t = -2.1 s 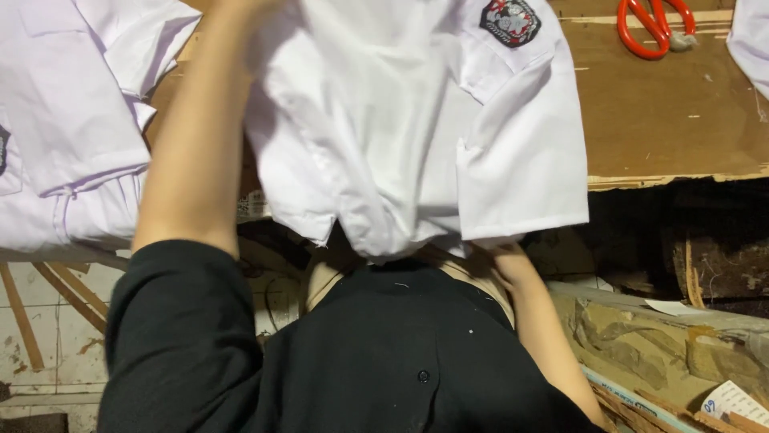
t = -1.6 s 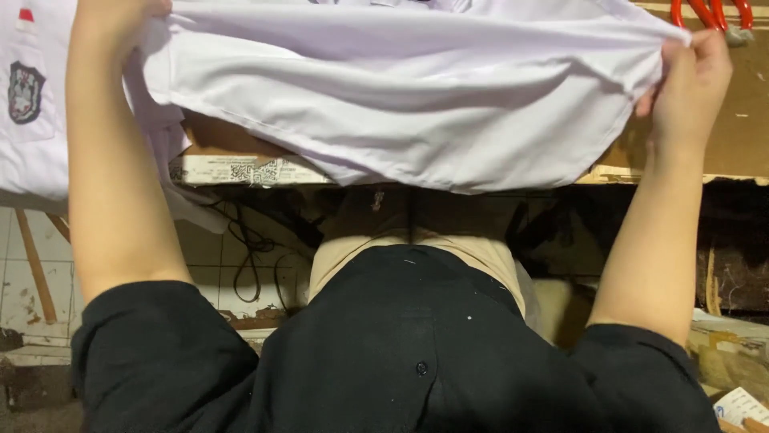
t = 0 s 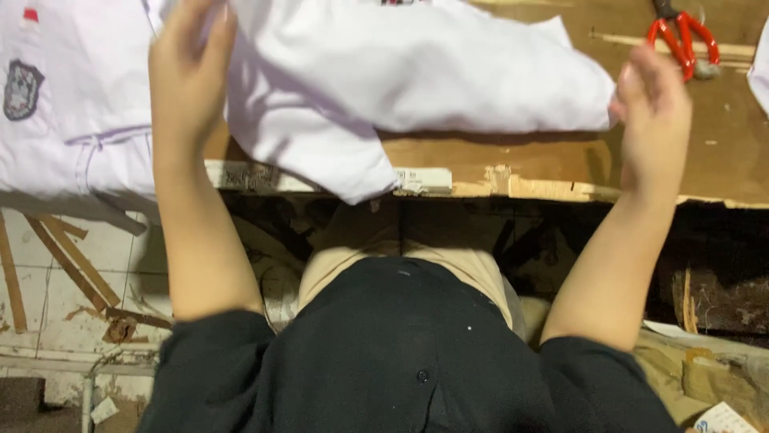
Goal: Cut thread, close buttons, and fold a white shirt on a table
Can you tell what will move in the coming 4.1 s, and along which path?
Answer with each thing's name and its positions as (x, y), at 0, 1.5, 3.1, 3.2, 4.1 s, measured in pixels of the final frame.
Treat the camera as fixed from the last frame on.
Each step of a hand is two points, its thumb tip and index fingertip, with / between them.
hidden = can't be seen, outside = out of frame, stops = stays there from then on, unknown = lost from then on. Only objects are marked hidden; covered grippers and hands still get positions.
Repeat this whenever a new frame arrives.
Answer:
white button-up shirt with badge: (396, 72) (403, 123) (414, 70) (413, 65) (413, 75)
right hand: (626, 66)/(638, 44) (627, 193)/(638, 199) outside outside (437, 233)/(439, 207)

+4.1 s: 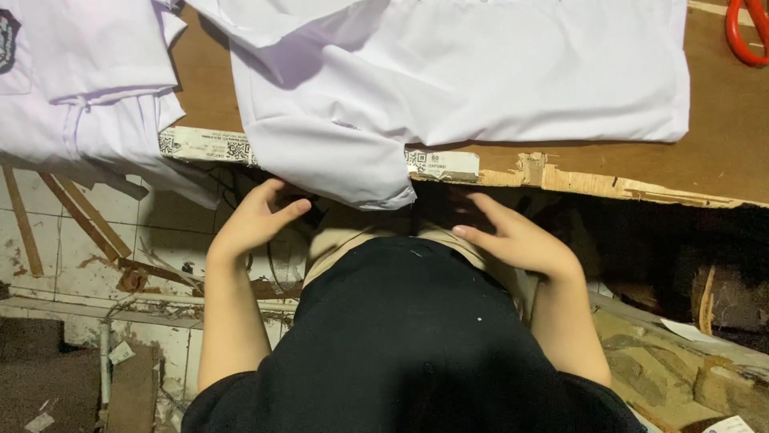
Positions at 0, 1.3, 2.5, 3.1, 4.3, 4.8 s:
white button-up shirt with badge: (445, 48) (455, 59) (460, 48) (450, 44) (461, 57) (463, 62)
red-handled scissors: (747, 24) (747, 24) (747, 24) (747, 24) outside (650, 198)
left hand: (312, 197)/(301, 188) (309, 142)/(326, 119) (472, 164)/(481, 137) (468, 144)/(485, 142) (451, 163)/(470, 151) (461, 154)/(475, 152)
right hand: (457, 232)/(460, 200) (475, 186)/(471, 168) (501, 151)/(503, 152) (676, 66)/(681, 60) (768, 135)/(768, 117) (596, 224)/(616, 197)

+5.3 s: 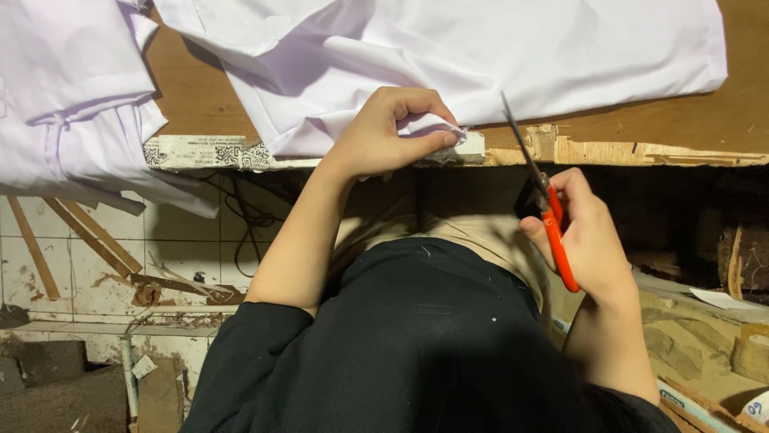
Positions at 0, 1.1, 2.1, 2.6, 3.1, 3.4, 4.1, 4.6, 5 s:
white button-up shirt with badge: (445, 38) (457, 59) (448, 64) (446, 67) (443, 68) (440, 68) (445, 66) stops
red-handled scissors: (547, 202) (507, 202) (502, 207) (499, 208) (499, 208) (501, 211) (525, 203) stops
left hand: (457, 136)/(457, 133) (454, 151)/(454, 148) (457, 160)/(453, 158) (454, 162)/(451, 160) (454, 162)/(451, 160) (455, 158)/(453, 157) (443, 156)/(451, 154) stops
right hand: (520, 220)/(546, 205) (479, 226)/(523, 204) (486, 229)/(514, 221) (492, 245)/(512, 221) (485, 243)/(517, 225) (494, 240)/(515, 230) (493, 250)/(540, 207) (494, 240)/(553, 203) (491, 247)/(548, 209)

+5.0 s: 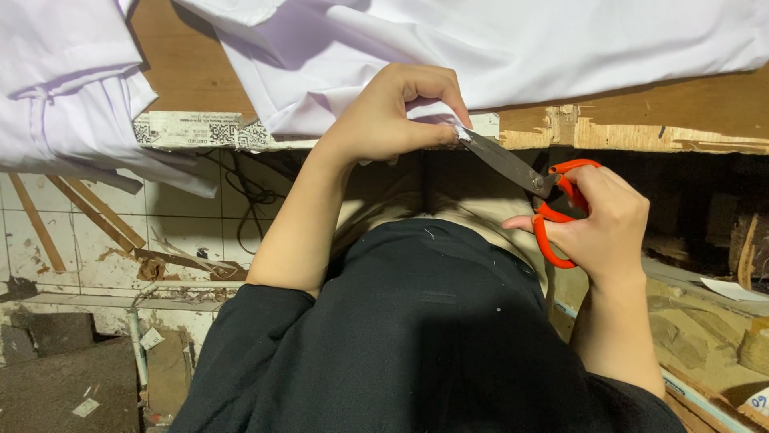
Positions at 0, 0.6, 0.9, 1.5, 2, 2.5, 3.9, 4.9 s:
red-handled scissors: (544, 188) (541, 188) (542, 188) (550, 189) (545, 189) (546, 191) (575, 166) (519, 125)
left hand: (454, 133)/(467, 130) (455, 136)/(467, 132) (457, 135)/(468, 131) (458, 134)/(464, 130) (453, 135)/(457, 135) (451, 136)/(456, 133) (453, 126)/(457, 110) (459, 144)/(460, 120)
right hand: (501, 229)/(563, 191) (501, 231)/(562, 197) (502, 230)/(560, 193) (513, 233)/(565, 198) (506, 233)/(568, 201) (504, 228)/(567, 199) (516, 178)/(532, 180) (476, 126)/(507, 130)

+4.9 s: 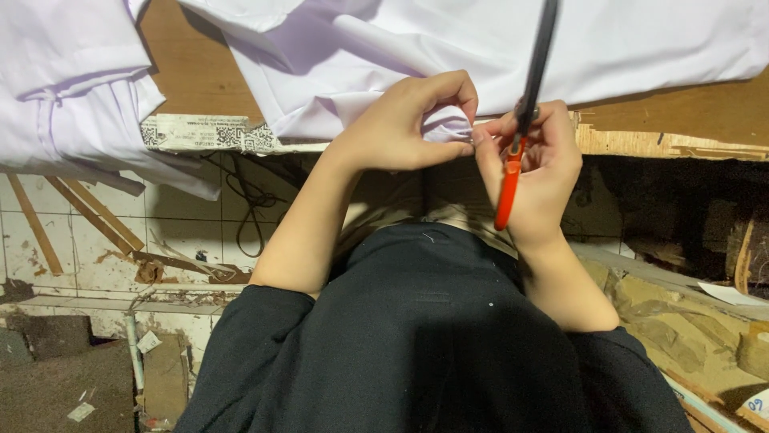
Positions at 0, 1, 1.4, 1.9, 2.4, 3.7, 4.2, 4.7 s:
red-handled scissors: (521, 126) (613, 109) (648, 114) (639, 139) (560, 207) (554, 205) (553, 207) (534, 211)
left hand: (462, 145)/(464, 121) (472, 138)/(472, 136) (470, 139)/(471, 138) (471, 137)/(471, 136) (466, 136)/(473, 140) (463, 141)/(471, 144) (465, 141)/(474, 143) (477, 138)/(476, 140)
right hand: (479, 127)/(510, 131) (530, 120)/(545, 128) (559, 124)/(583, 132) (589, 130)/(617, 139) (520, 234)/(576, 212) (520, 233)/(568, 201) (518, 237)/(567, 213) (510, 240)/(536, 230)

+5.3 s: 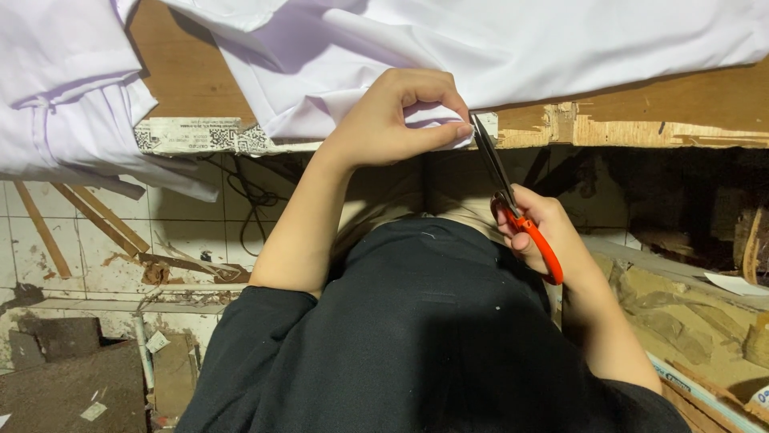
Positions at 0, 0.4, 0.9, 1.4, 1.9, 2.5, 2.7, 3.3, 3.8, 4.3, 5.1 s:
white button-up shirt with badge: (469, 30) (470, 30) (467, 31) (466, 29) (464, 23) (437, 44) (428, 50) (428, 51) (415, 52) (408, 51) (407, 53)
red-handled scissors: (512, 207) (516, 207) (521, 210) (640, 161) outside outside outside stops
left hand: (469, 128)/(467, 131) (468, 130)/(465, 134) (467, 130)/(461, 135) (457, 128)/(455, 132) (449, 154)/(430, 154) (190, 141)/(191, 135) (203, 141)/(198, 134) (228, 121)/(193, 108) (174, 113)/(157, 101) (171, 116)/(159, 80) (168, 107)/(165, 99)
right hand: (523, 242)/(506, 229) (517, 242)/(512, 228) (512, 241)/(526, 232) (647, 169)/(613, 188) outside/(760, 96) outside (723, 73)/(733, 70) (737, 81)/(752, 92) (711, 97)/(726, 112) (714, 101)/(718, 117) (703, 108)/(705, 112)

